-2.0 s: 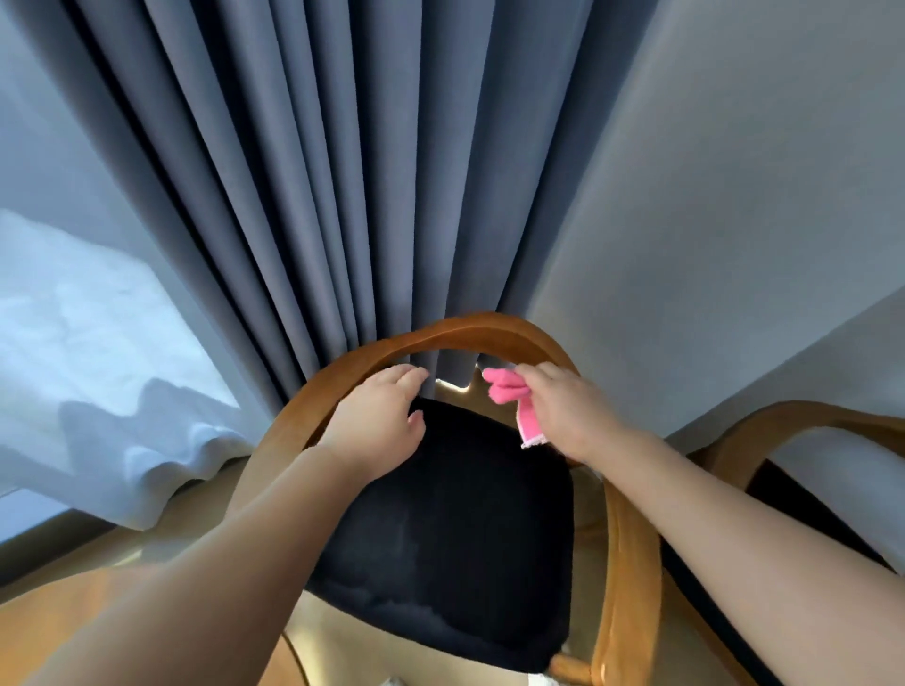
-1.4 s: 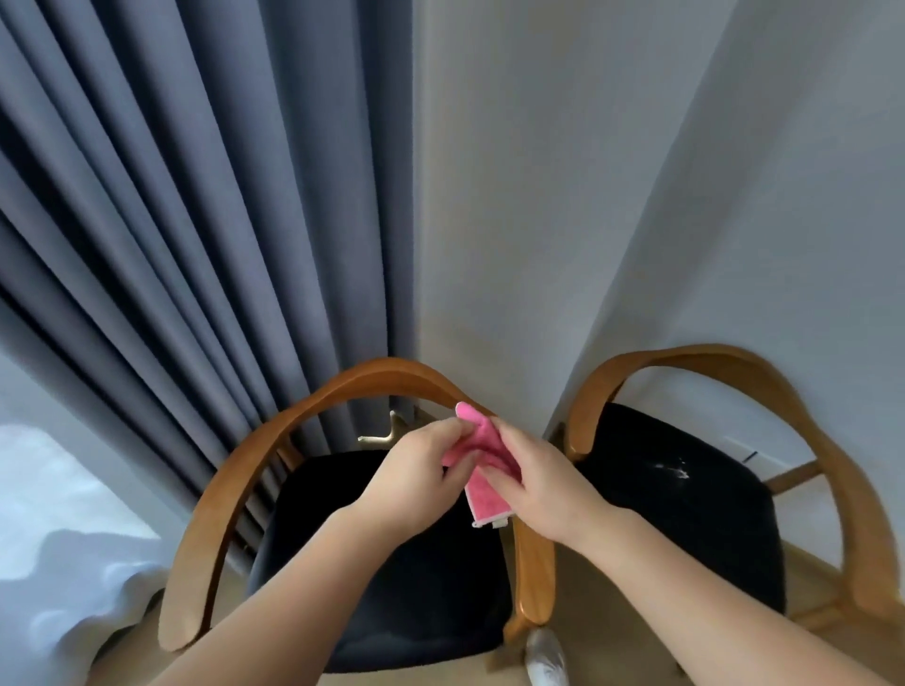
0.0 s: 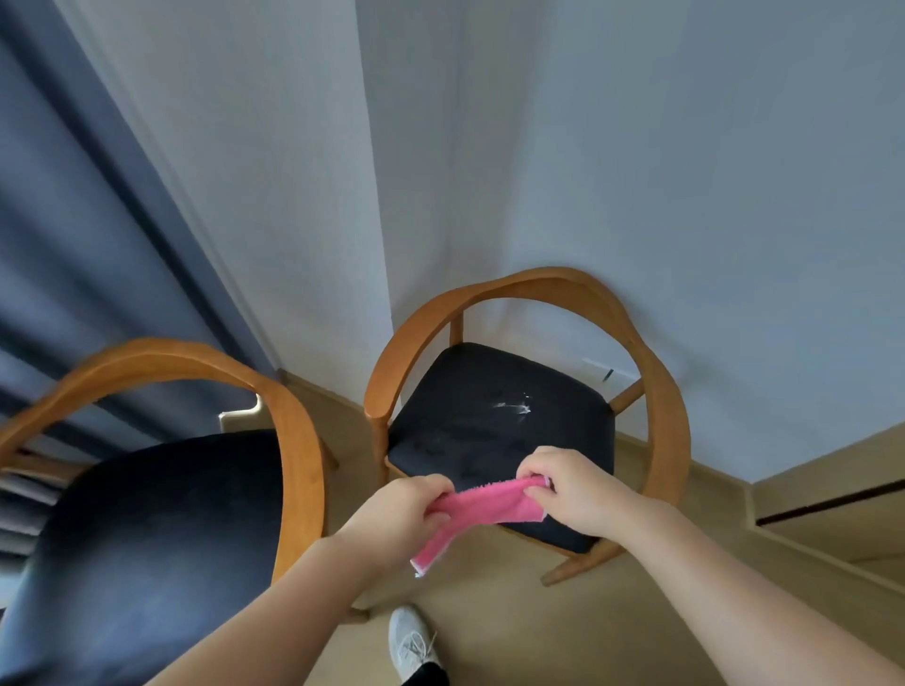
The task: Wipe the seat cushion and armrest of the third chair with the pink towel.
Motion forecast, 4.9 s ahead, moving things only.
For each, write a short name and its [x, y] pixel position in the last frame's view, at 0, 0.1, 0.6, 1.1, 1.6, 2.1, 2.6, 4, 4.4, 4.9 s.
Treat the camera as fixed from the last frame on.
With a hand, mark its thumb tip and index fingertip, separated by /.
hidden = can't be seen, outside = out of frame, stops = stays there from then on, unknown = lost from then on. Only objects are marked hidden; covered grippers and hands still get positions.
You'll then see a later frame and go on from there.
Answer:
pink towel: [481, 506] [482, 487] [470, 442] [458, 422] [452, 425] [452, 435] [429, 416] [451, 409] [470, 462] [460, 400]
left hand: [445, 515]/[454, 512] [432, 498]/[438, 494] [418, 472]/[430, 472] [429, 462]/[433, 455] [404, 356]/[410, 343] [401, 360]/[411, 345] stops
right hand: [530, 489]/[517, 492] [523, 463]/[509, 464] [502, 410]/[493, 413] [462, 385]/[447, 376] [463, 422]/[459, 415] [433, 439]/[441, 424] [391, 423]/[395, 402] [432, 412]/[440, 388] [451, 466]/[459, 453] [444, 396]/[449, 379]

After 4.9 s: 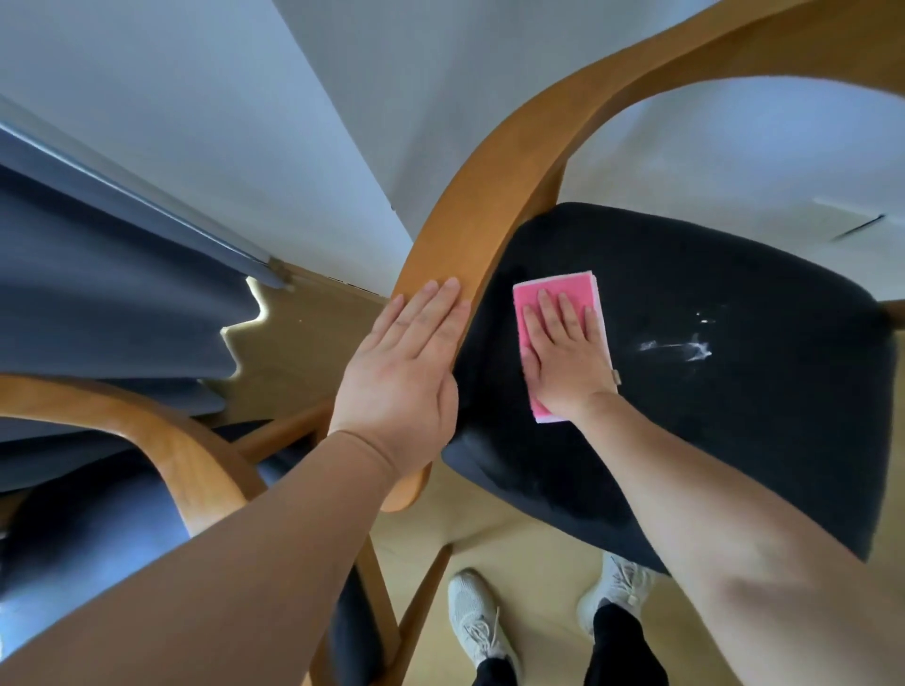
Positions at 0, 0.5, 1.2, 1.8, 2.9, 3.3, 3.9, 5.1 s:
pink towel: [563, 344] [579, 274] [623, 444] [603, 300] [649, 453] [653, 441] [703, 289] [730, 280]
left hand: [445, 350]/[462, 299] [443, 352]/[461, 299] [529, 279]/[537, 230] [545, 234]/[567, 163] [581, 257]/[559, 257] [572, 259]/[549, 258] [563, 259]/[537, 265] [563, 252]/[536, 268]
right hand: [529, 340]/[535, 298] [545, 271]/[557, 233] [592, 444]/[608, 397] [568, 286]/[586, 249] [621, 439]/[648, 403] [623, 423]/[650, 387] [670, 273]/[703, 242] [698, 264]/[727, 234]

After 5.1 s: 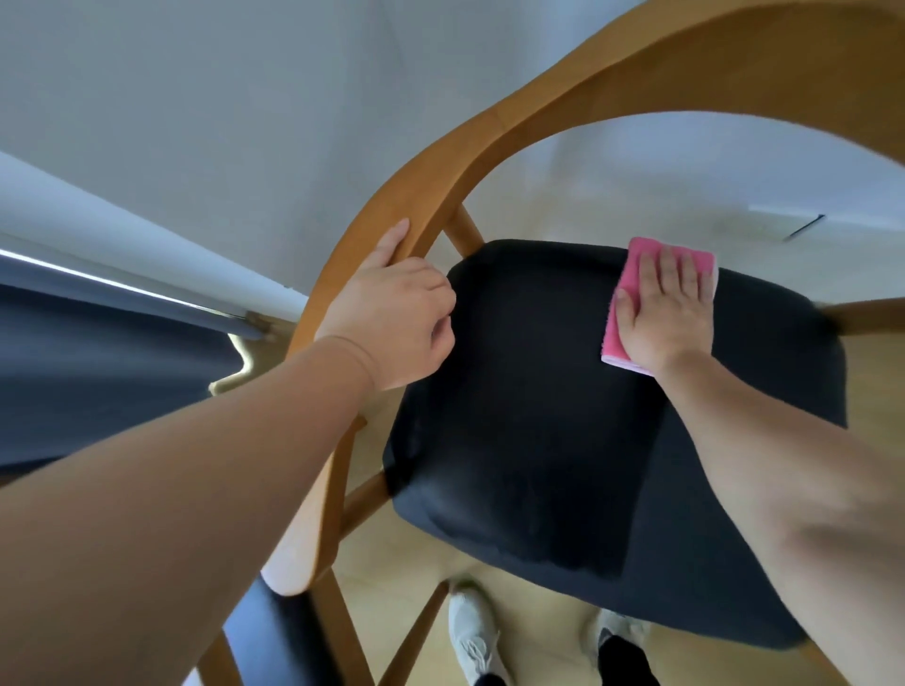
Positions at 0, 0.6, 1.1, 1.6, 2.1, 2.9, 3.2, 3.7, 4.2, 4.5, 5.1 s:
pink towel: [660, 301] [660, 511] [657, 519] [720, 340] [754, 368] [766, 496] [785, 353] [793, 422] [755, 570] [643, 527] [522, 514]
left hand: [448, 312]/[434, 326] [449, 310]/[430, 317] [539, 467]/[563, 420] [561, 473]/[572, 429] [561, 473]/[572, 428] [582, 499]/[595, 455] [584, 497]/[595, 454] [583, 499]/[592, 456] [515, 539]/[531, 494] [448, 540]/[464, 497] [376, 632]/[396, 583]
right hand: [625, 290]/[654, 254] [622, 501]/[659, 460] [620, 508]/[655, 467] [683, 326]/[714, 285] [717, 356]/[755, 319] [734, 470]/[776, 436] [763, 325]/[800, 294] [784, 411]/[834, 386] [722, 547]/[772, 530] [612, 514]/[652, 479] [508, 499]/[492, 488]

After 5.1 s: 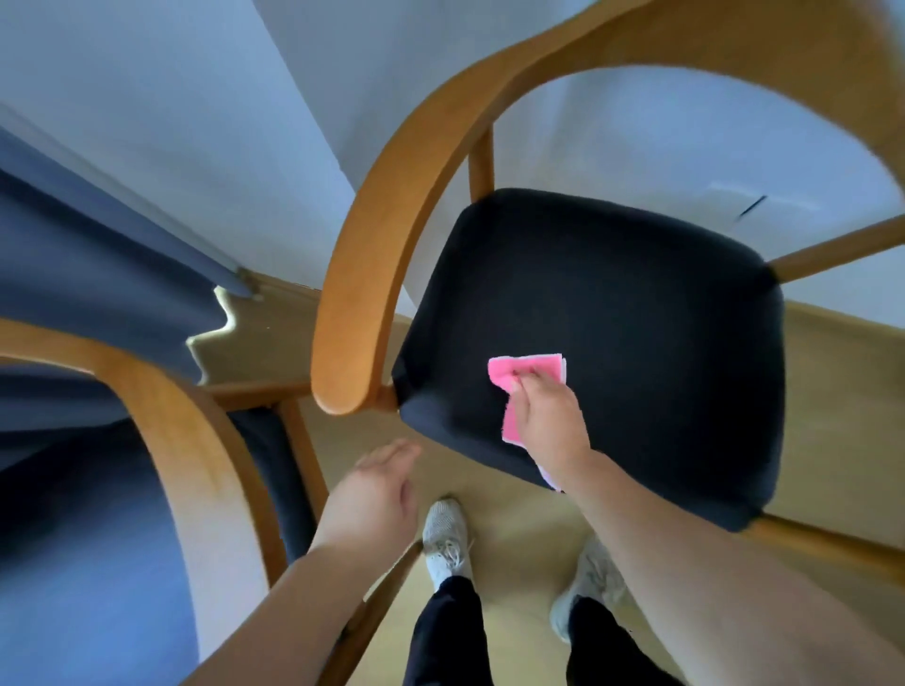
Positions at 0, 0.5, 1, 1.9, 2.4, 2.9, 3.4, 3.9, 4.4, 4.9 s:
pink towel: [526, 403] [642, 558] outside [316, 337] [340, 351] [347, 313] [416, 165] [453, 124] [478, 102] [566, 53]
left hand: [398, 482]/[416, 447] [603, 560]/[561, 437] outside [249, 361]/[252, 338] [254, 388]/[269, 365] [276, 352]/[292, 333] [383, 260]/[373, 232] [426, 191]/[409, 166] [425, 190]/[416, 165] [425, 190]/[416, 171]
right hand: [516, 387]/[498, 385] [632, 426]/[534, 461] outside/[421, 668] [345, 298]/[339, 301] [333, 368]/[307, 349] [335, 323]/[317, 304] [402, 153]/[391, 143] [436, 105]/[428, 94] [457, 70]/[470, 89] [552, 16]/[581, 35]

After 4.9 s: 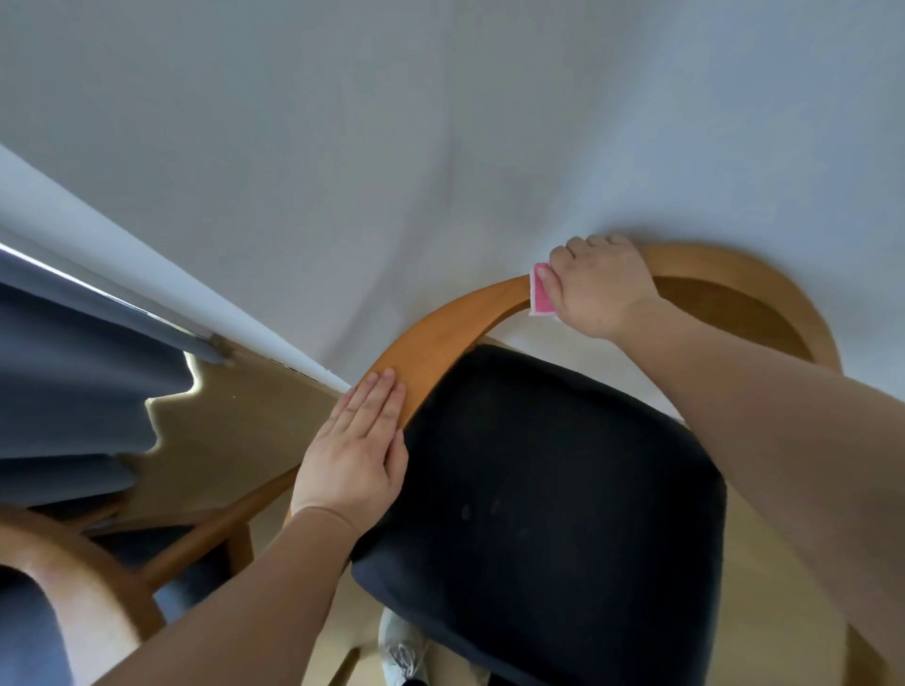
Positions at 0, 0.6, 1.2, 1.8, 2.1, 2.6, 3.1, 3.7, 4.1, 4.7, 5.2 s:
pink towel: [550, 289] [576, 281] [623, 272] [690, 271] [726, 280] [768, 307] [810, 366] [853, 453] [885, 518] [890, 542] outside
left hand: [400, 425]/[396, 387] [431, 408]/[426, 361] [515, 354]/[536, 273] [515, 355]/[536, 269] [514, 353]/[537, 269] [667, 334]/[730, 262] [678, 355]/[764, 273] [667, 354]/[758, 273] [713, 365]/[785, 288] [778, 491]/[895, 481] [761, 502]/[888, 490]
right hand: [540, 265]/[567, 269] [572, 254]/[594, 260] [627, 247]/[641, 251] [703, 255]/[711, 248] [741, 262]/[747, 254] [791, 292]/[788, 276] [791, 371]/[826, 354] [840, 469]/[888, 451] [870, 528]/outside [872, 553]/outside [879, 668]/outside

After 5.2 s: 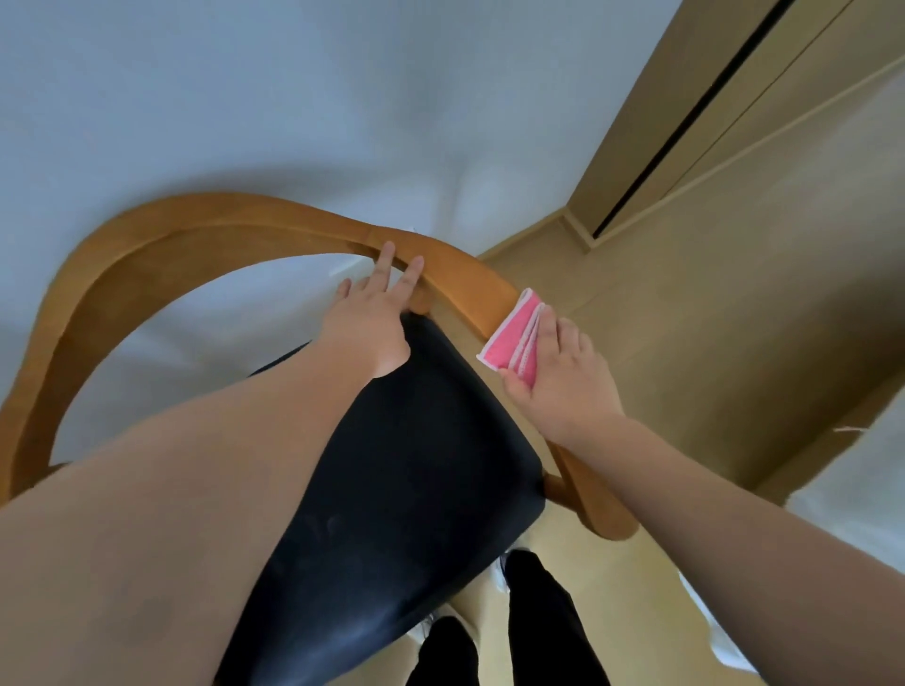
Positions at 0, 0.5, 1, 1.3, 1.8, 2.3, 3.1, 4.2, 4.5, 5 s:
pink towel: [518, 338] [572, 422] [596, 474] [591, 488] [366, 454] [235, 437] [50, 383] [286, 240] [197, 264] [47, 382]
left hand: [387, 337]/[418, 251] [382, 335]/[418, 253] [370, 386]/[389, 303] [297, 445]/[298, 359] [62, 671]/[27, 596] [50, 607]/outside [30, 633]/outside [46, 625]/outside [49, 621]/outside [60, 628]/outside
right hand: [504, 365]/[550, 303] [549, 453]/[614, 400] [570, 503]/[644, 455] [611, 515]/[612, 493] [382, 468]/[391, 452] [243, 424]/[269, 441] outside/[90, 371] [193, 203]/[299, 240] [81, 245]/[219, 262] outside/[81, 361]

